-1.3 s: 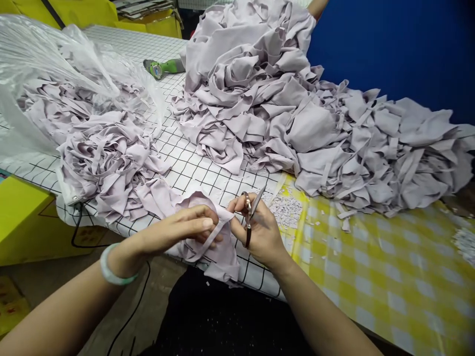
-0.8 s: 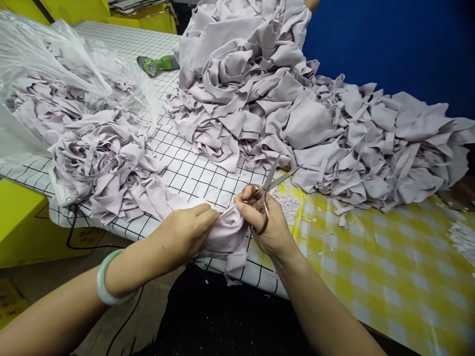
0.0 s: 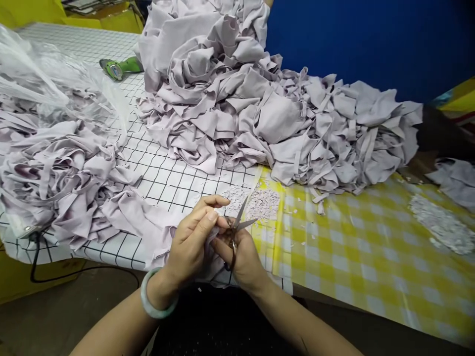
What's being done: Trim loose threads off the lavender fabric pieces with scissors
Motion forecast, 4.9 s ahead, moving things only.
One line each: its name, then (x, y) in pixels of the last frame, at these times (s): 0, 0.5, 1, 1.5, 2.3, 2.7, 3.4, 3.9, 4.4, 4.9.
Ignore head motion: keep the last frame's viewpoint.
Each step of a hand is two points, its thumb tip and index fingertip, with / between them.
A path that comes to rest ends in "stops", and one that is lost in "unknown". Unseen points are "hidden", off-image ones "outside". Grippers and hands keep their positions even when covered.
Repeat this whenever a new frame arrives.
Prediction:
metal scissors: (235, 228) (247, 228) (255, 232) (260, 231) (245, 268) (438, 283) (248, 252) (195, 244) (279, 293) (276, 260)
lavender fabric piece: (213, 252) (225, 245) (232, 240) (239, 238) (193, 280) (346, 274) hidden hidden hidden hidden
lavender fabric piece: (147, 223) (147, 223) (147, 223) (147, 223) (147, 223) (147, 223) (147, 223) (161, 234) (210, 291) (218, 264)
left hand: (214, 209)/(226, 227) (230, 218)/(239, 236) (241, 219)/(249, 235) (254, 219)/(258, 237) (193, 313)/(191, 270) (361, 266)/(350, 216) (298, 236)/(306, 233) (149, 233)/(153, 235) (153, 225)/(177, 208) (182, 254)/(175, 256)
right hand: (208, 241)/(219, 233) (231, 244)/(249, 235) (239, 245)/(265, 250) (247, 239)/(269, 252) (210, 283)/(224, 279) (359, 257)/(378, 252) unknown

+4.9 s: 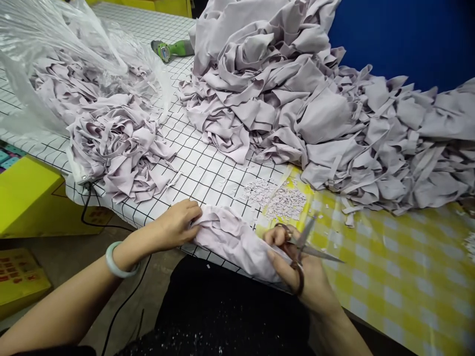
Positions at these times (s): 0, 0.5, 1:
metal scissors: (299, 247) (249, 206) (239, 199)
left hand: (204, 225)/(198, 225) (193, 222)/(193, 229) (207, 233)/(212, 243)
right hand: (265, 246)/(278, 246) (236, 208)/(246, 200) (218, 201)/(226, 198)

